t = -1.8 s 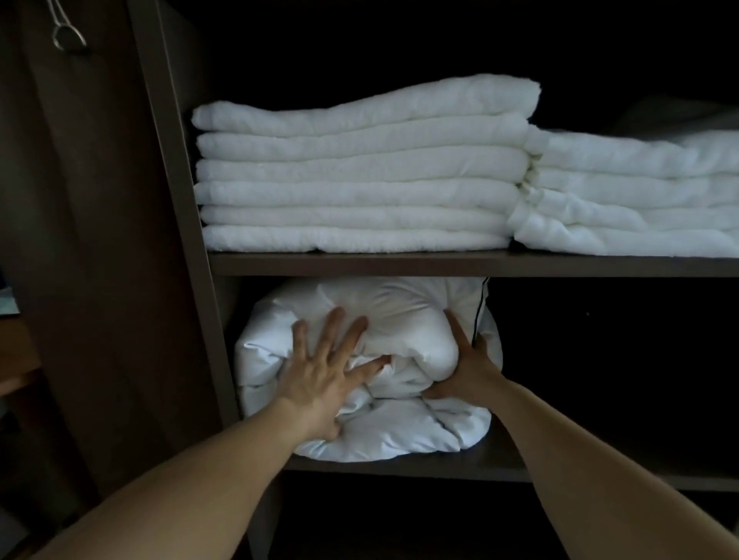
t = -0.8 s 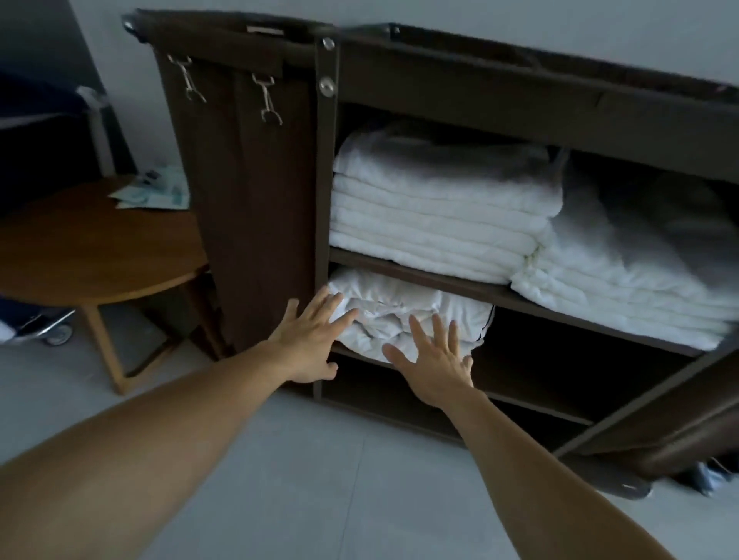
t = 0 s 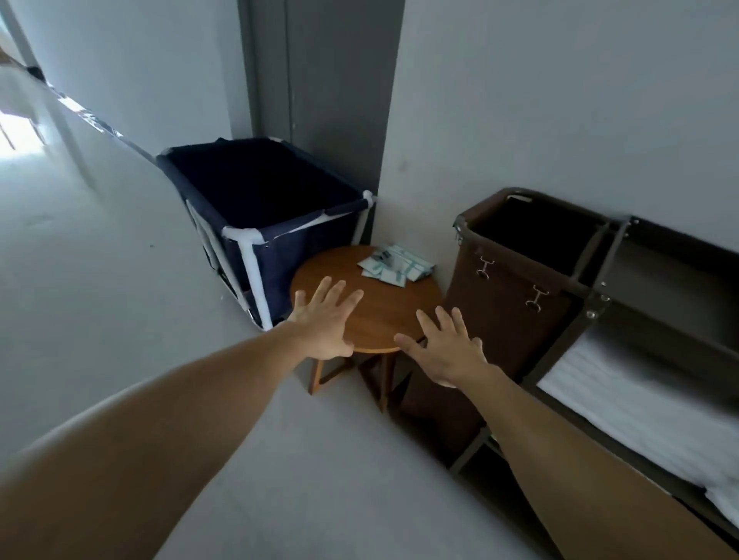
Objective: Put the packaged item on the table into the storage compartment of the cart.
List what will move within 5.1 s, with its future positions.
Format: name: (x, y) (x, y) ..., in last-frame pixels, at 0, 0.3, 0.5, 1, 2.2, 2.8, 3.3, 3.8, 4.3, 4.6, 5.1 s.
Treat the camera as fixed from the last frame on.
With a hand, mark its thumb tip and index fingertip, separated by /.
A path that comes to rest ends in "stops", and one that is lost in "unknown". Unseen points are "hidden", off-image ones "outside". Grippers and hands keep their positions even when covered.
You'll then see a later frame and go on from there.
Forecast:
translucent packet with dark label: (379, 261) (379, 261) (379, 261) (379, 261) (378, 256) (363, 262) (356, 255) (377, 220) (422, 168) (494, 190) (657, 253)
translucent packet with dark label: (387, 256) (387, 256) (387, 256) (387, 256) (386, 259) (379, 257) (378, 261) (391, 230) (427, 182) (507, 209) (687, 288)
left hand: (352, 346)/(360, 286) (344, 308)/(351, 259) (346, 279)/(351, 239) (348, 244)/(353, 220) (375, 251)/(373, 253) (367, 250)/(366, 256) (360, 247)/(361, 249) (379, 217)/(381, 218) (426, 168)/(430, 171) (502, 189)/(506, 192) (671, 252)/(671, 252)
right hand: (397, 334)/(419, 310) (368, 296)/(387, 281) (367, 266)/(386, 257) (366, 242)/(381, 243) (386, 260)/(393, 259) (386, 254)/(387, 254) (381, 262)/(385, 263) (387, 229)/(395, 226) (418, 176)/(426, 183) (504, 201)/(502, 217) (682, 275)/(681, 293)

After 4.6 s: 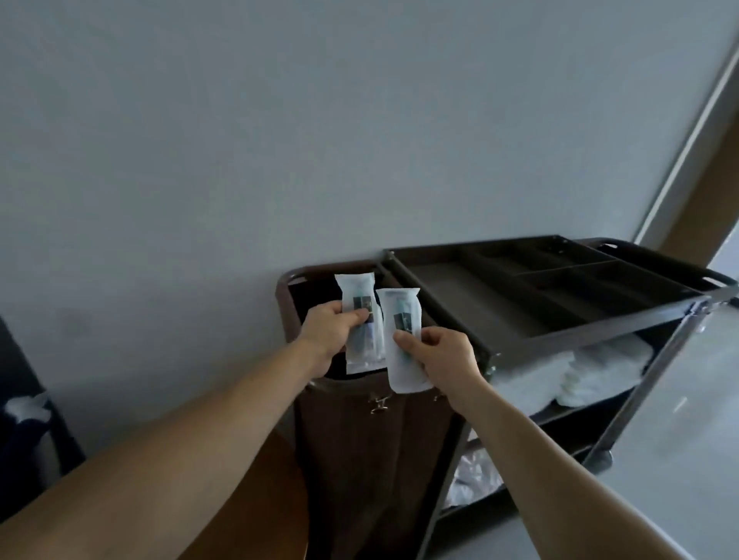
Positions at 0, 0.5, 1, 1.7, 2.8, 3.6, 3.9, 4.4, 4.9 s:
translucent packet with dark label: (361, 321) (517, 294) (511, 258) (498, 249) (515, 260) (530, 262) (530, 262) hidden hidden
translucent packet with dark label: (403, 338) (553, 311) (543, 260) (483, 271) (509, 267) (509, 267) (509, 267) hidden hidden
left hand: (366, 314)/(369, 314) (515, 289)/(509, 287) (504, 256)/(502, 256) (476, 253)/(475, 254) (480, 241)/(480, 241) (480, 260)/(471, 264) (441, 293)/(408, 285) (287, 531)/(212, 548) (132, 497)/(64, 511)
right hand: (394, 332)/(406, 351) (542, 305)/(552, 318) (534, 256)/(542, 263) (479, 267)/(484, 273) (498, 270)/(502, 273) (488, 248)/(479, 248) (454, 267)/(435, 261) (313, 407)/(281, 387) (129, 421)/(137, 409)

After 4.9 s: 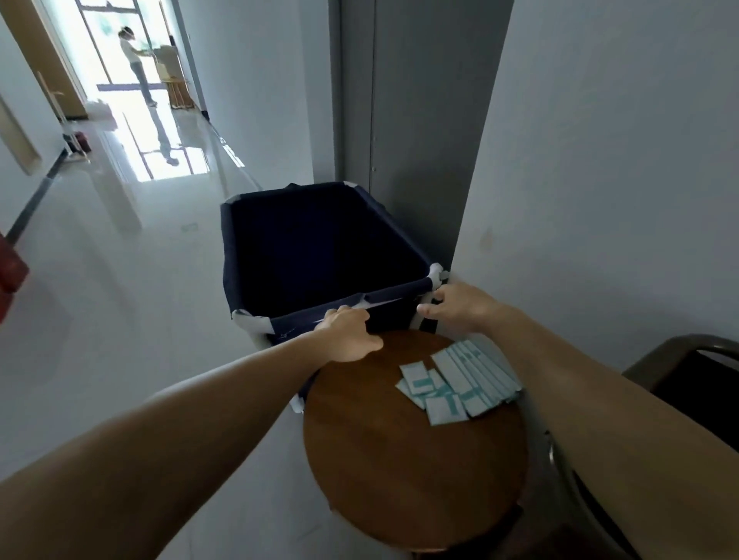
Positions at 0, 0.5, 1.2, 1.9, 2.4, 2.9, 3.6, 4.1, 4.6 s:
small white and teal sachet: (417, 378) (417, 378) (417, 378) (423, 371) (423, 371) (495, 303) outside hidden hidden
small white and teal sachet: (446, 409) (446, 409) (446, 409) (449, 410) (446, 415) (510, 344) outside hidden hidden
left hand: (379, 343)/(367, 318) (404, 331)/(401, 319) (415, 374)/(430, 357) (421, 364)/(419, 366) (417, 365)/(420, 367) (488, 301)/(491, 302) outside unknown
right hand: (417, 306)/(434, 307) (424, 334)/(441, 341) (411, 381)/(436, 382) (448, 400)/(472, 435) (436, 412)/(444, 418) (510, 343)/(517, 354) unknown

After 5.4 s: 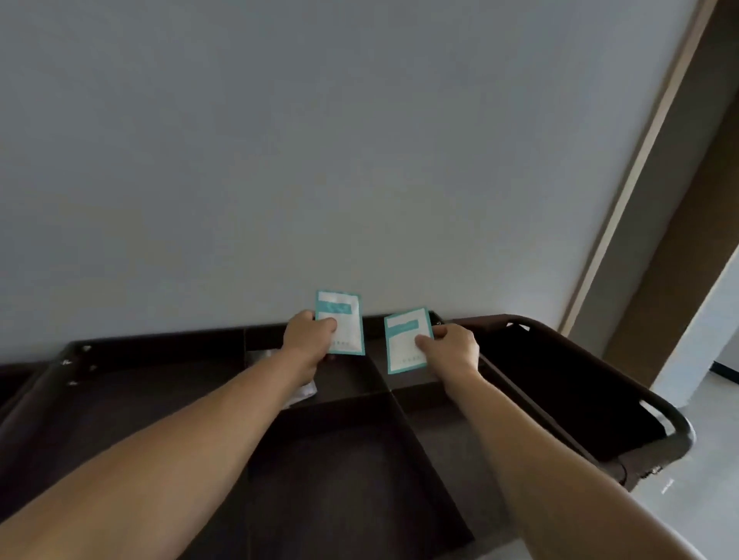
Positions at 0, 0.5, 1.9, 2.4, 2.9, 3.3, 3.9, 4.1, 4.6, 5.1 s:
small white and teal sachet: (341, 322) (320, 329) (382, 349) (383, 354) (390, 350) (390, 350) hidden hidden hidden hidden
small white and teal sachet: (409, 341) (381, 344) (379, 356) (379, 356) (379, 356) (379, 356) hidden hidden hidden hidden
left hand: (328, 325)/(332, 321) (314, 337)/(312, 328) (349, 331)/(347, 331) (333, 341)/(336, 338) (306, 350)/(303, 354) outside unknown
right hand: (420, 335)/(425, 331) (392, 346)/(393, 349) (381, 347)/(389, 349) (395, 349)/(394, 347) (346, 333)/(351, 335) (126, 435)/(144, 401) unknown

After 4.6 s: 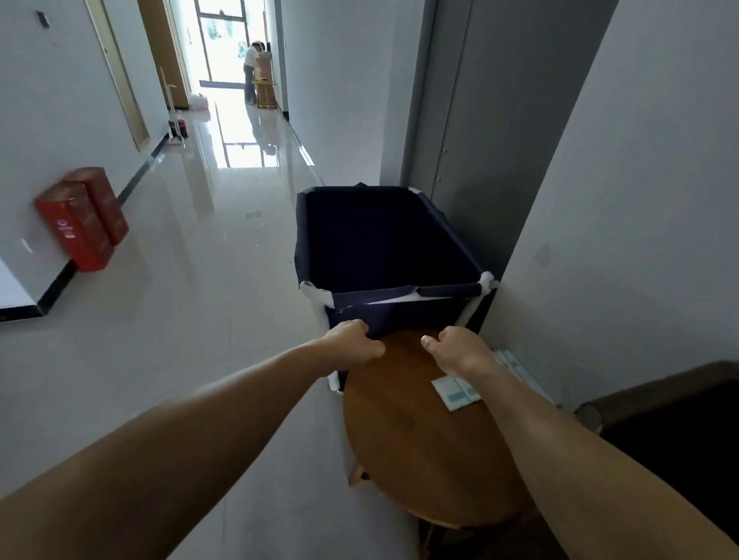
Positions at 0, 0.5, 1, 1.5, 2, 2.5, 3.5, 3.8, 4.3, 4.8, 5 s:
small white and teal sachet: (471, 383) (471, 383) (471, 383) (471, 383) (472, 383) (463, 366) (460, 356) (462, 353) (494, 328) (514, 280) (518, 277)
small white and teal sachet: (453, 393) (453, 393) (453, 393) (453, 393) (450, 394) (475, 382) (469, 387) (469, 389) (512, 370) (530, 330) (531, 324)
left hand: (381, 349)/(369, 331) (422, 297)/(421, 289) (461, 335)/(457, 333) (464, 372)/(473, 368) (450, 384)/(463, 383) (460, 362)/(461, 364) (459, 351)/(457, 351) (460, 349)/(458, 347) (491, 322)/(488, 324) (509, 271)/(507, 275) (513, 266)/(509, 270)
right hand: (424, 335)/(442, 346) (453, 311)/(466, 323) (472, 355)/(483, 367) (455, 378)/(475, 401) (454, 388)/(467, 406) (487, 378)/(491, 396) (462, 379)/(482, 411) (471, 394)/(476, 399) (515, 372)/(522, 377) (528, 337)/(543, 340) (521, 326)/(544, 340)

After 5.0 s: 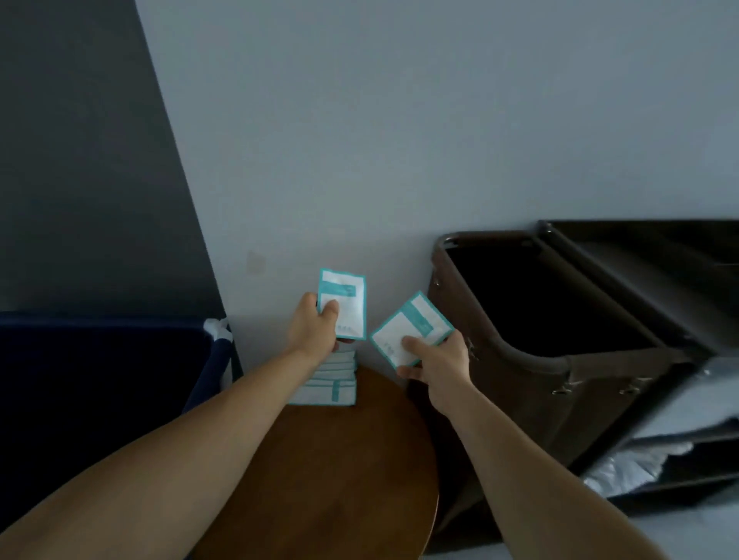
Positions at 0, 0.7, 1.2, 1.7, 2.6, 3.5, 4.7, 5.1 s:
small white and teal sachet: (343, 305) outside outside outside outside outside outside outside
small white and teal sachet: (411, 331) outside outside outside outside outside outside outside
left hand: (331, 300)/(329, 306) outside outside outside outside outside outside outside
right hand: (402, 340)/(426, 332) outside outside outside outside outside outside outside

